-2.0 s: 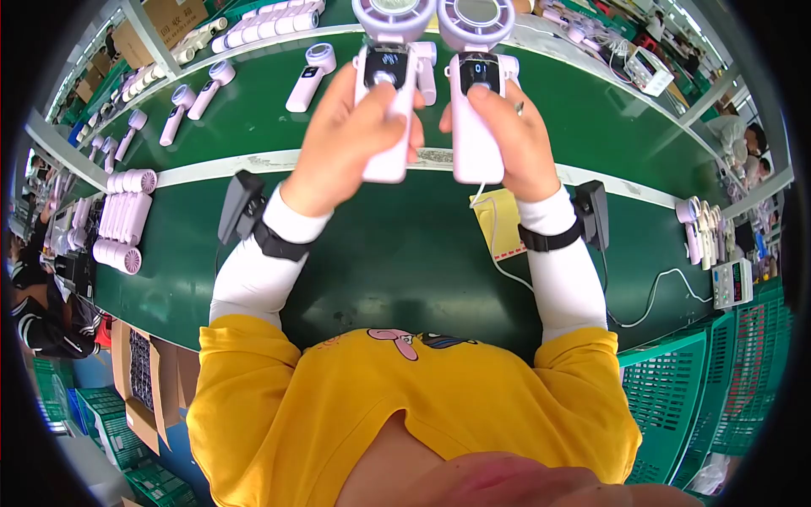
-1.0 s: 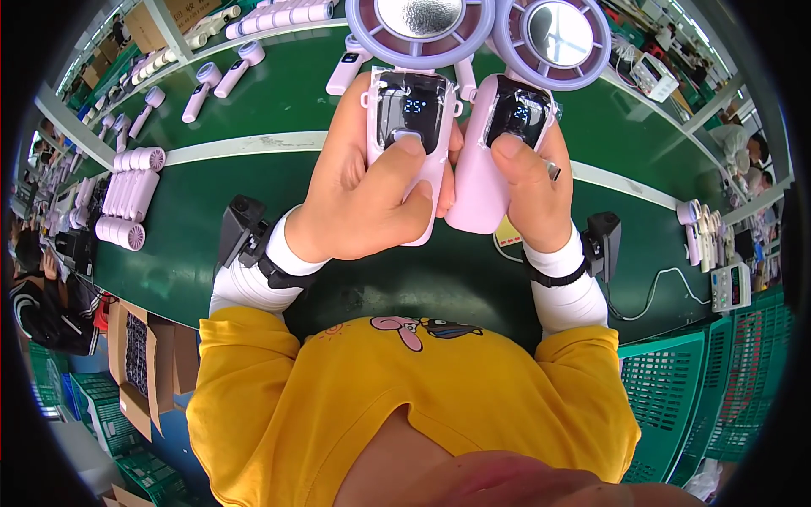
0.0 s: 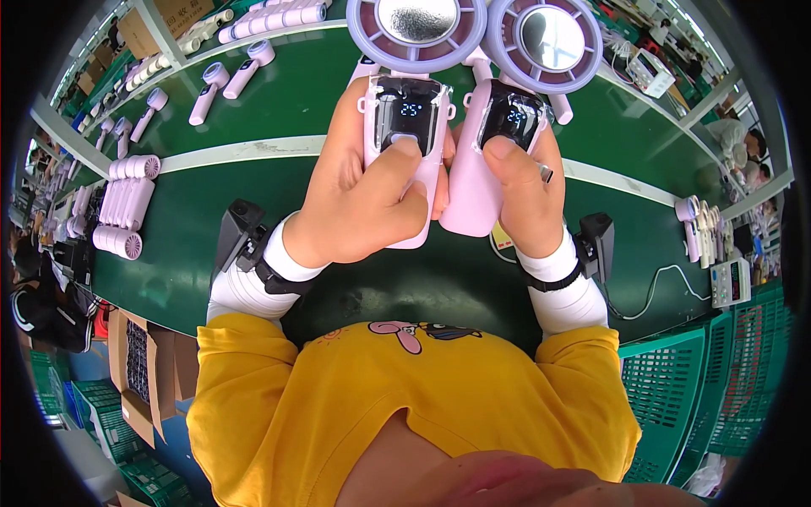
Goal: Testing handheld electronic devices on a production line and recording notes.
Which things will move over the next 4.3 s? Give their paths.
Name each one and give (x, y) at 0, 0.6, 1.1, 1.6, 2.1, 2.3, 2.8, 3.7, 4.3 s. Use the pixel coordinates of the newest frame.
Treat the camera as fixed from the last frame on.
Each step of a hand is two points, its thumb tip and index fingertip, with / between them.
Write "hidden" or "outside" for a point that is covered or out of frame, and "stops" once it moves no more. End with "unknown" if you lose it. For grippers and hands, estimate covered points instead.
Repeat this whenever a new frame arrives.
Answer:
lilac handheld fan: (407, 112) (404, 114) (405, 118) (403, 115) (362, 190) stops
lilac handheld fan: (509, 120) (506, 121) (503, 125) (500, 124) (402, 190) (407, 196) stops
lilac handheld fan: (247, 68) (247, 68) (247, 68) (247, 68) (247, 68) (247, 68) (302, 58) (363, 168) (348, 175)
lilac handheld fan: (364, 67) (364, 67) (364, 67) (364, 67) (364, 67) (364, 67) (434, 63) (460, 154) (411, 182)
white charging cable: (498, 252) (493, 253) (495, 251) (493, 251) (457, 269) (483, 256) (497, 237) (534, 181) hidden
left hand: (415, 178)/(412, 82) (413, 180)/(415, 98) (415, 183)/(415, 101) (421, 183)/(419, 112) (374, 204)/(362, 194) (356, 195)/(341, 191) (303, 69)/(294, 69) (386, 203)/(397, 137) (392, 218)/(393, 139)
right hand: (487, 145)/(477, 103) (487, 145)/(471, 101) (481, 146)/(469, 107) (482, 149)/(468, 109) (390, 195)/(397, 210) (416, 202)/(443, 215) (433, 80)/(447, 84) (450, 180)/(435, 138) (448, 196)/(428, 164)

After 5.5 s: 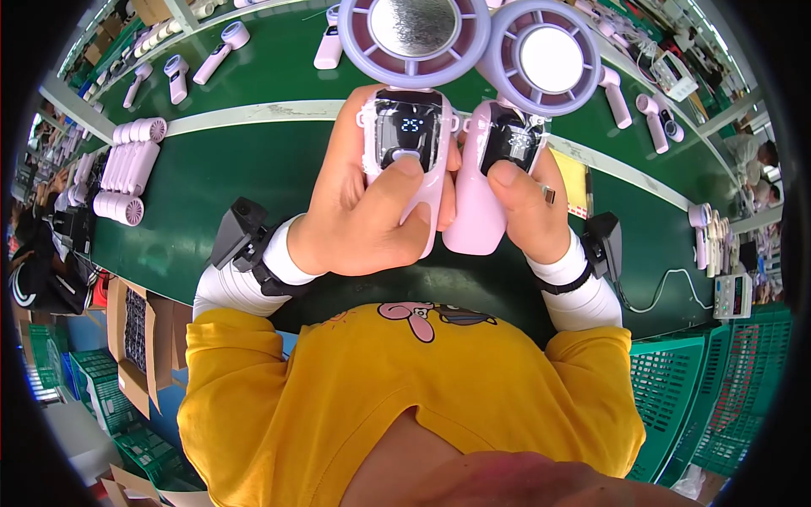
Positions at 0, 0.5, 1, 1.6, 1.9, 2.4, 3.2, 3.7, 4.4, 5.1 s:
lilac handheld fan: (407, 129) (414, 129) (406, 127) (413, 130) (411, 128) (304, 135) (330, 157) stops
lilac handheld fan: (507, 142) (512, 143) (512, 142) (512, 142) (507, 140) (500, 141) (454, 166) stops
lilac handheld fan: (219, 53) (219, 53) (219, 53) (219, 53) (219, 53) (219, 53) (271, 36) (269, 29) (328, 208) (383, 198)
lilac handheld fan: (331, 38) (331, 38) (331, 38) (331, 38) (331, 38) (331, 38) (331, 38) (369, 2) (471, 190) (465, 197)
white charging cable: hidden hidden hidden hidden hidden (503, 238) (535, 162) (488, 106) (470, 211) (533, 212)
left hand: (419, 207)/(429, 145) (419, 199)/(427, 113) (426, 198)/(426, 110) (431, 190)/(427, 99) (433, 189)/(423, 95) (316, 134)/(312, 131) (271, 47)/(262, 46) (291, 46)/(298, 47) (378, 226)/(385, 167) (377, 233)/(382, 179)

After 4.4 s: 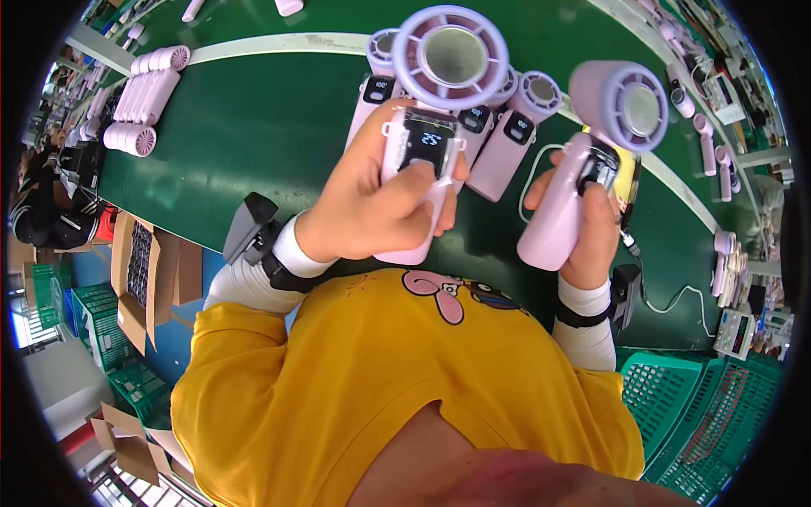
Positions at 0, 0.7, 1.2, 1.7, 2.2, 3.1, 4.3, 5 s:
lilac handheld fan: (426, 144) (496, 144) (470, 126) (470, 121) (434, 115) outside (632, 218) (93, 297)
lilac handheld fan: (590, 167) (549, 171) (547, 165) (541, 165) (556, 152) (574, 152) stops
white charging cable: (527, 184) (594, 200) (590, 195) (588, 193) (605, 220) (655, 160) hidden (682, 179)
left hand: (424, 182)/(442, 116) (421, 189)/(434, 129) (408, 173)/(422, 110) (407, 178)/(422, 113) (407, 185)/(423, 112) outside (549, 197)/(573, 116) unknown
right hand: (594, 185)/(553, 150) (544, 191)/(514, 165) (552, 180)/(516, 166) (546, 178)/(513, 167) (566, 161)/(538, 155) unknown

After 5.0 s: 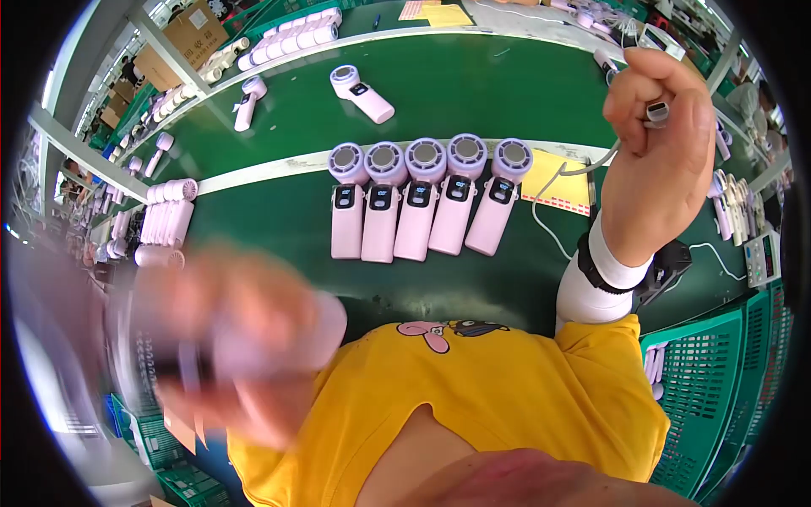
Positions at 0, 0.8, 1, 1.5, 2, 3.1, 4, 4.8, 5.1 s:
lilac handheld fan: (346, 199) (346, 199) (346, 199) (346, 199) (346, 199) (346, 199) (346, 199) (464, 153) (452, 214)
lilac handheld fan: (171, 355) (251, 170) (379, 161) (427, 172) (423, 150) (141, 275) (290, 111) stops
white charging cable: (558, 175) (535, 186) (501, 223) (493, 238) (496, 232) (553, 166) (546, 177) (502, 190) (503, 242)
left hand: (231, 476)/(181, 427) (246, 183)/(314, 134) (321, 167)/(389, 120) (388, 222)/(431, 116) (409, 185)/(424, 114) (198, 231)/(156, 182) (336, 203)/(313, 195) (461, 199)/(436, 158) (458, 198)/(459, 156)
right hand: (700, 106)/(633, 49) (615, 98)/(578, 85) (518, 148)/(486, 161) (471, 208)/(484, 230) (455, 166)/(451, 169) (698, 107)/(666, 75) (760, 148)/(726, 103) (607, 89)/(513, 37) (503, 56)/(433, 94)

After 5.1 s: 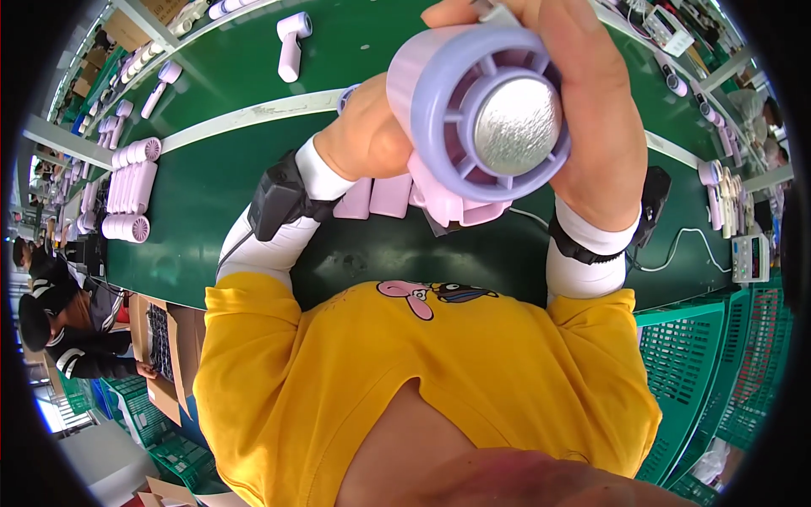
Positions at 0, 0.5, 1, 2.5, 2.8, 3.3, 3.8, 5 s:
lilac handheld fan: (354, 190) (354, 190) (354, 190) (354, 190) (354, 190) (354, 190) (354, 190) (467, 127)
lilac handheld fan: (463, 171) (247, 101) (140, 373) (361, 61) (318, 71) (110, 354) (265, 6) (313, 2)
white charging cable: (530, 215) (521, 159) (587, 141) (485, 187) (492, 158) (567, 131) (593, 134) (543, 157)
left hand: (461, 149)/(467, 100) (230, 115)/(392, 116) (158, 467)/(79, 348) (366, 76)/outside (387, 107)/outside (204, 484)/(114, 441) (288, 13)/(283, 7) (456, 183)/(439, 106)
right hand: outside/(447, 17) (673, 38)/outside unknown

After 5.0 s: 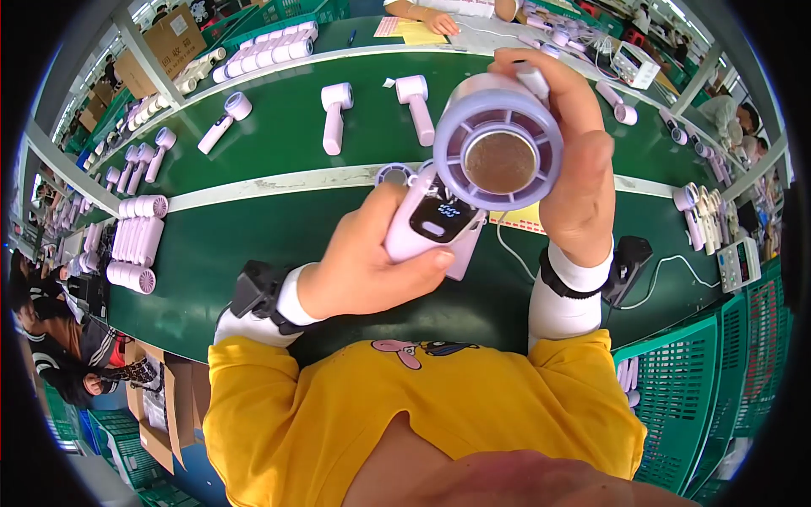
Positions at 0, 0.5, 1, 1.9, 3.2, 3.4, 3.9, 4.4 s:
lilac handheld fan: (450, 205) (435, 253) (337, 180) (292, 160) (353, 179) (234, 155) (132, 355) (342, 98)
white charging cable: (501, 232) (491, 274) (501, 237) (510, 212) (441, 200) (507, 208) (552, 197) (581, 200)
left hand: (441, 254)/(426, 191) (432, 270)/(432, 216) (294, 215)/(367, 177) (247, 188)/(319, 148) (371, 225)/(358, 114) (193, 160)/(282, 103) (165, 443)/(122, 415) (352, 121)/(338, 104)
right hand: (579, 120)/(526, 65) (482, 110)/(420, 118) (495, 106)/(492, 98) (542, 128)/(518, 124) (407, 203)/(417, 199) (562, 132)/(551, 122) (723, 195)/(708, 149) (765, 240)/(752, 194)

